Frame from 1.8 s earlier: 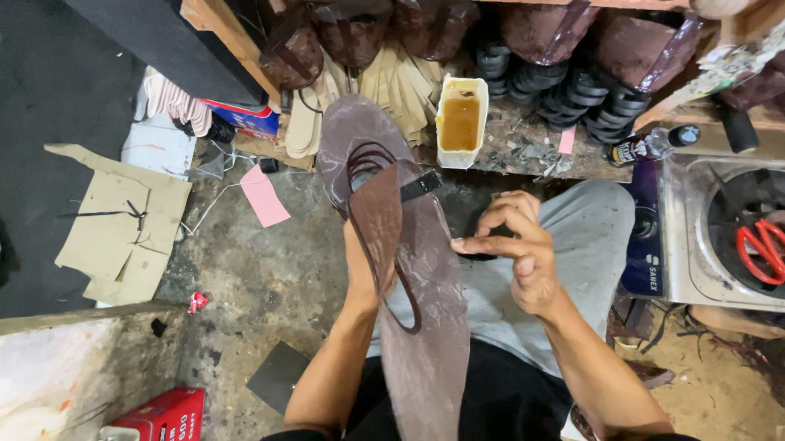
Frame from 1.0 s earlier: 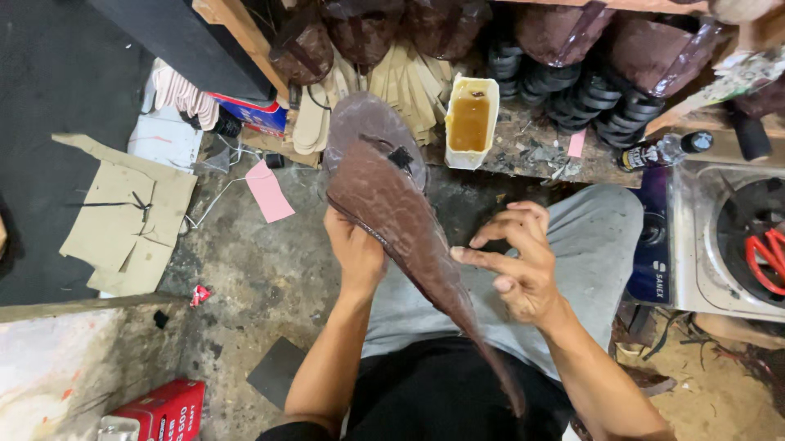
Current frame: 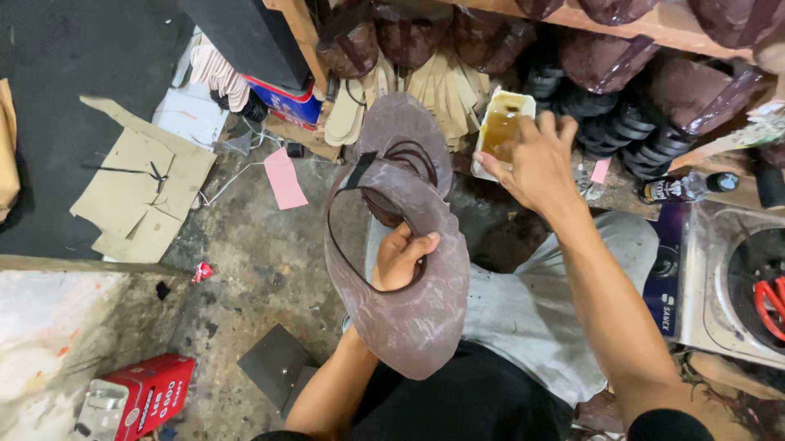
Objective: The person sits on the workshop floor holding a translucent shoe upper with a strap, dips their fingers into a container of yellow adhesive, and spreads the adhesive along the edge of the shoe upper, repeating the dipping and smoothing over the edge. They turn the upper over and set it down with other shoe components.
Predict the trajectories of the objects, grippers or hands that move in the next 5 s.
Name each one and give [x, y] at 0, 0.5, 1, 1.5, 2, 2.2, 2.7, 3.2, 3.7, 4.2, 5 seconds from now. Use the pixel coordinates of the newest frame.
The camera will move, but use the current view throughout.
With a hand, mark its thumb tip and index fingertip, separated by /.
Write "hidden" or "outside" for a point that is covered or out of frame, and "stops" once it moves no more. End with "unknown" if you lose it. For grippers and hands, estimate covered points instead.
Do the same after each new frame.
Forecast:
brown translucent shoe upper with strap: [415, 304] [435, 310] [427, 310] [422, 311] [426, 309] [426, 296] [440, 294] [440, 294] [428, 269] [418, 278] [446, 277]
left hand: [433, 241]/[440, 232] [457, 238]/[462, 225] [440, 229]/[443, 218] [437, 227]/[440, 211] [435, 220]/[437, 205] [425, 213]/[424, 195] [448, 247]/[459, 236] [447, 243]/[459, 231] [426, 222]/[435, 216] [431, 241]/[432, 255] [453, 248]/[465, 243]
right hand: [475, 168]/[506, 162] [546, 240]/[483, 209] [546, 262]/[481, 231] [549, 264]/[484, 229] [548, 255]/[485, 234] [485, 259]/[487, 213] [500, 241]/[476, 216] [505, 236]/[485, 211] [510, 240]/[486, 221] [459, 166]/[498, 145] [582, 218]/[480, 224]

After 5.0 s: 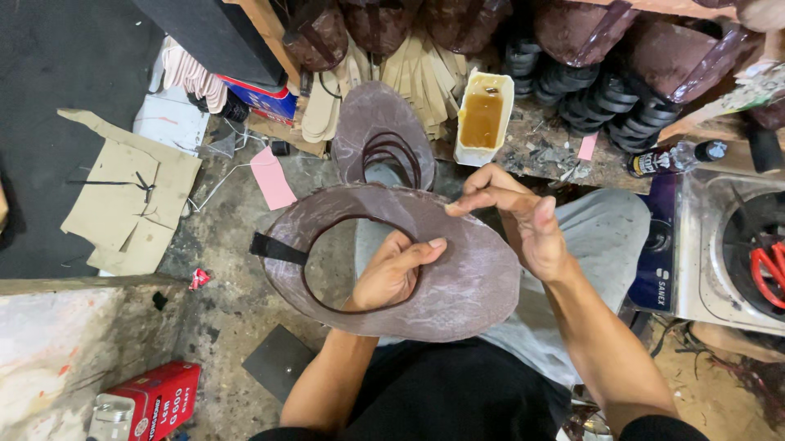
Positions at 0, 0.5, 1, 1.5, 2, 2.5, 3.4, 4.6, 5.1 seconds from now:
brown translucent shoe upper with strap: [429, 272] [423, 268] [407, 260] [397, 231] [398, 232] [371, 230] [360, 236] [378, 226] [390, 218]
left hand: [435, 243]/[447, 235] [421, 233]/[435, 235] [389, 222]/[401, 224] [422, 243]/[434, 224] [427, 246]/[441, 233] [405, 231]/[416, 213] [393, 241]/[400, 234] [406, 226]/[411, 220] [450, 238]/[445, 241]
right hand: [559, 205]/[459, 216] [578, 225]/[483, 221] [551, 233]/[482, 218] [492, 217]/[474, 193] [500, 218]/[470, 192] [491, 223]/[463, 202] [445, 142]/[482, 140] [477, 253]/[467, 190] [514, 244]/[478, 196]

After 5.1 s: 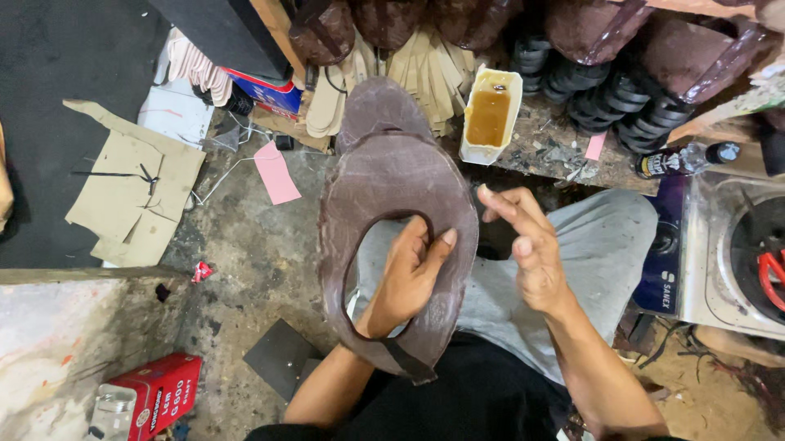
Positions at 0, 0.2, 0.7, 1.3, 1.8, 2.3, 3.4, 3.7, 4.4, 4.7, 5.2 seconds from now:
brown translucent shoe upper with strap: [395, 214] [394, 209] [396, 207] [370, 213] [393, 203] [406, 206] [346, 188] [363, 216] [667, 418] outside outside
stack of brown shoe uppers: [384, 108] [384, 108] [384, 108] [384, 108] [384, 108] [384, 108] [384, 108] [384, 108] [394, 152] stops
left hand: [455, 236]/[449, 239] [451, 234]/[448, 231] [438, 227]/[415, 245] [425, 237]/[420, 205] [429, 221]/[420, 224] [438, 221]/[430, 214] [412, 205]/[399, 171] [434, 195]/[415, 174] [359, 144]/[336, 124] [360, 147]/[337, 124] [350, 142]/[333, 142]
right hand: [521, 243]/[484, 194] [520, 259]/[475, 204] [515, 291]/[467, 240] [449, 149]/[478, 128] [540, 223]/[468, 202] [516, 266]/[468, 211] [513, 270]/[549, 177] [449, 287]/[566, 231] outside outside outside

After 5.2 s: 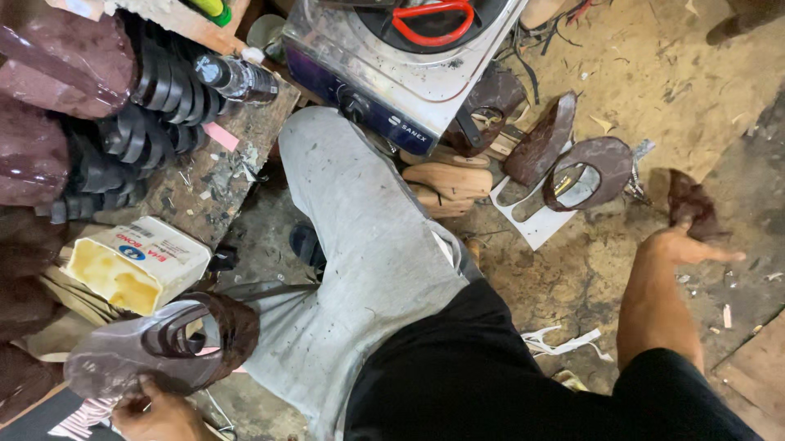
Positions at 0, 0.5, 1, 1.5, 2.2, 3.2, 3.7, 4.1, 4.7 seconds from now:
brown translucent shoe upper with strap: [693, 206] [624, 244] hidden hidden hidden hidden hidden hidden hidden
brown translucent shoe upper with strap: hidden [120, 381] [146, 411] [207, 263] [223, 243] [158, 408] [172, 412] [145, 423] outside
stack of brown shoe uppers: [162, 345] [198, 337] [176, 350] [209, 331] [108, 401] outside stops
left hand: [148, 373]/[141, 392] [114, 430]/[100, 434] outside [280, 315]/[249, 303] [186, 389]/[181, 363] [254, 404]/[242, 372] [211, 418]/[204, 403] [194, 432]/[185, 400] outside/[140, 433]
right hand: [758, 231]/[781, 263] [579, 184]/[654, 177] [247, 358]/[193, 281] [227, 277]/[221, 200] [265, 248]/[236, 211] [136, 336]/[86, 303] [127, 332]/[146, 285] outside/[120, 435] outside

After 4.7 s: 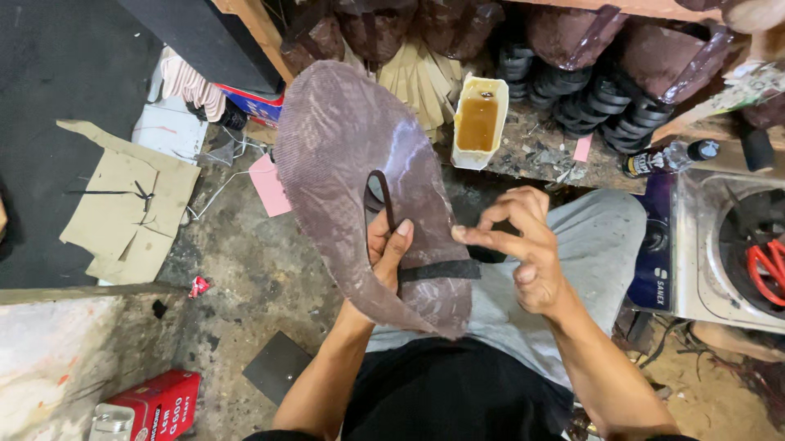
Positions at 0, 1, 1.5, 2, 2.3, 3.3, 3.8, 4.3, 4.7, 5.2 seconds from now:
brown translucent shoe upper with strap: [374, 196] [386, 231] [413, 266] [372, 340] [378, 328] [376, 338] [376, 329] [408, 310] [426, 286] [405, 303]
left hand: [406, 225]/[416, 200] [397, 231]/[380, 208] [414, 235]/[418, 232] [430, 239]/[432, 219] [427, 235]/[426, 220] [418, 242]/[411, 215] [397, 230]/[406, 219] [414, 231]/[414, 211] [424, 228]/[425, 211] [388, 208]/[378, 182]
right hand: [531, 272]/[464, 230] [508, 280]/[460, 238] [461, 255]/[477, 178] [488, 244]/[474, 217] [496, 247]/[468, 226] [476, 165]/[481, 132] [467, 158]/[484, 161] [531, 242]/[466, 227] [507, 263]/[462, 224] [486, 291]/[446, 253]

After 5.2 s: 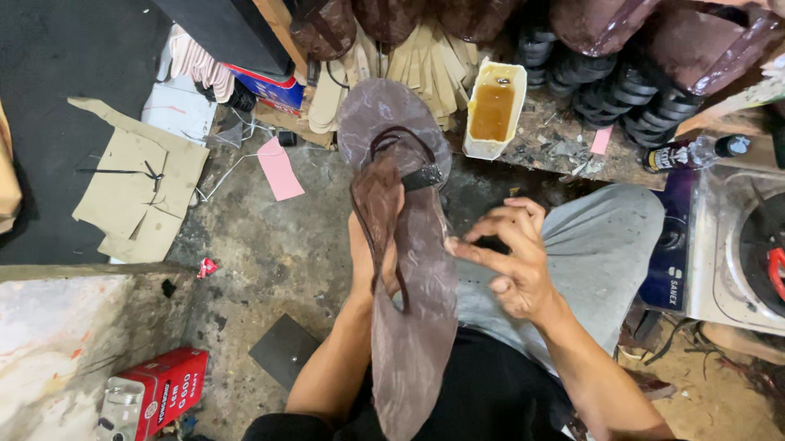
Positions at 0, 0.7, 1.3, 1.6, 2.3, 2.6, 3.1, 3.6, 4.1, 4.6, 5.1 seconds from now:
brown translucent shoe upper with strap: [411, 294] [422, 296] [420, 288] [434, 267] [394, 272] [417, 265] [419, 285] [415, 291] [391, 287] [407, 276] [393, 280]
left hand: [396, 197]/[387, 170] [392, 187]/[373, 179] [436, 228]/[414, 174] [442, 243]/[429, 196] [411, 227]/[380, 178] [421, 237]/[401, 193] [441, 246]/[430, 187] [441, 246]/[432, 185] [412, 220]/[392, 181] [416, 223]/[427, 227] [402, 222]/[414, 216]
right hand: [495, 287]/[454, 246] [454, 262]/[496, 181] [519, 246]/[483, 192] [507, 254]/[472, 190] [490, 159]/[493, 128] [452, 145]/[492, 130] [545, 208]/[462, 190] [540, 228]/[471, 198] [504, 237]/[473, 198] [449, 219]/[465, 146] [457, 131]/[495, 126]

